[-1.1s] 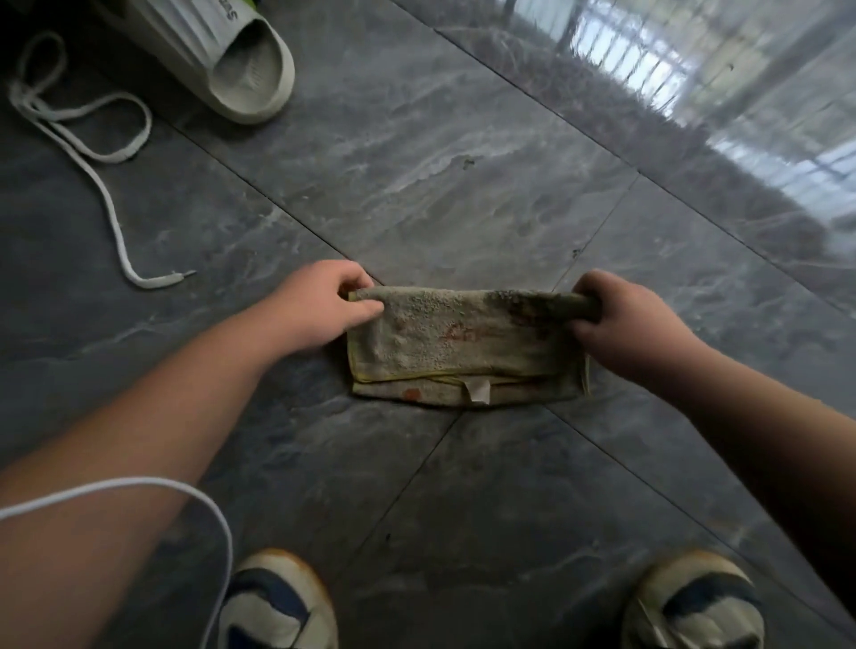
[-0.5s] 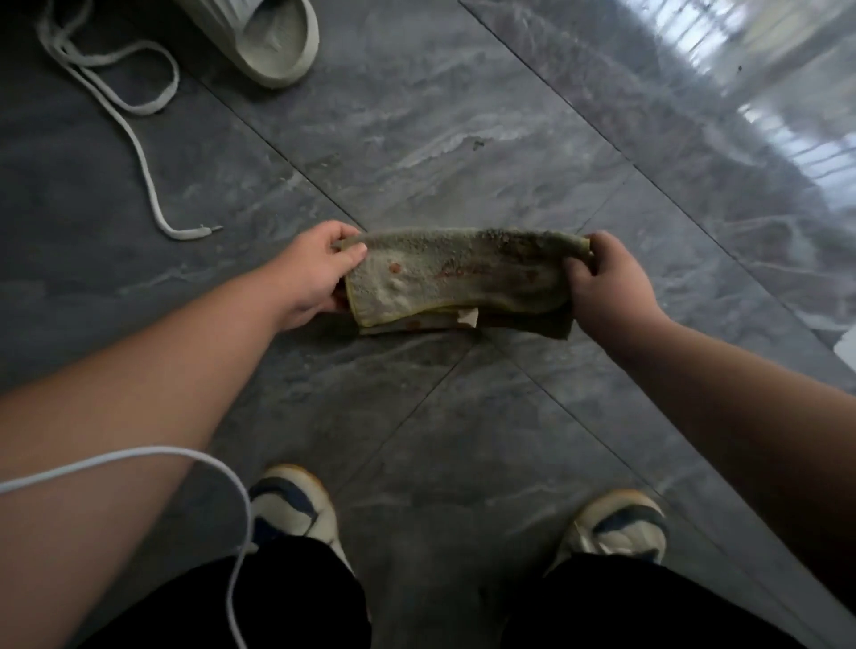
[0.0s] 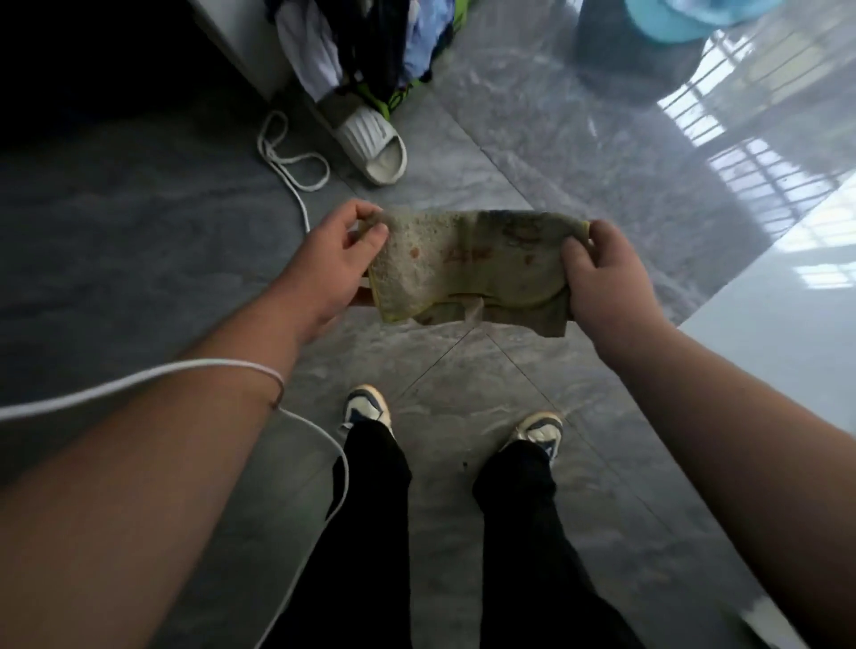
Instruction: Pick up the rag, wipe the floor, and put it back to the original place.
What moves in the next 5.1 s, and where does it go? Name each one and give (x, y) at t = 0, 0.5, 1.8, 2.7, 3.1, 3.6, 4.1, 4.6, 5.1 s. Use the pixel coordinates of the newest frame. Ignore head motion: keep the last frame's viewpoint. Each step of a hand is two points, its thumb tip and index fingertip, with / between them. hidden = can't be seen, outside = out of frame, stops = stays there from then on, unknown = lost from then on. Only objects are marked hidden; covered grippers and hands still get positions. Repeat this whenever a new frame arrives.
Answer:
olive-green cloth rag: (473, 269) hidden hidden hidden hidden hidden outside outside outside

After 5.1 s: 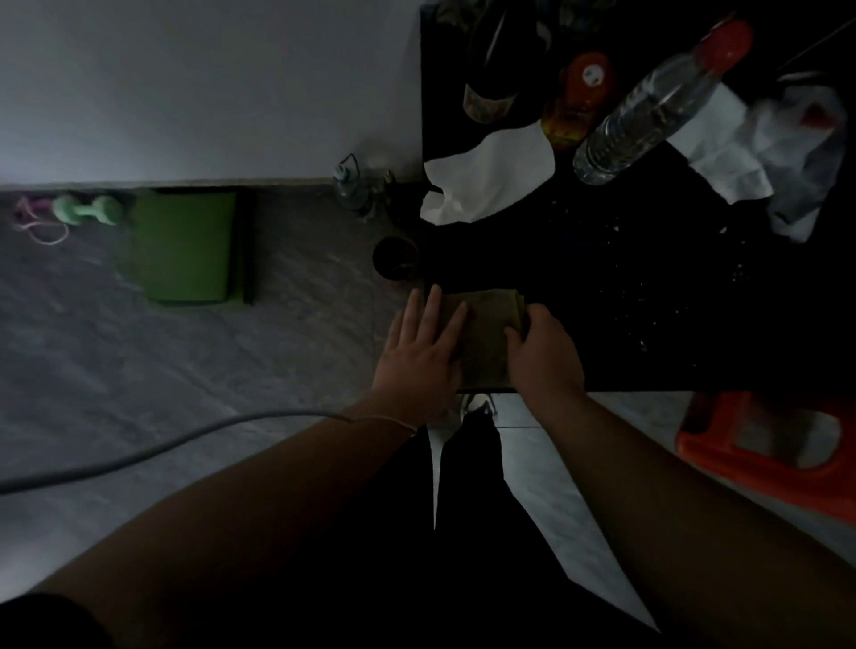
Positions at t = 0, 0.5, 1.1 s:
olive-green cloth rag: (479, 339) (528, 338) (516, 336)
left hand: (457, 363)/(458, 306) (503, 358)/(501, 300) (509, 365)/(497, 308)
right hand: (508, 325)/(519, 315) (565, 331)/(573, 299) (527, 364)/(529, 305)

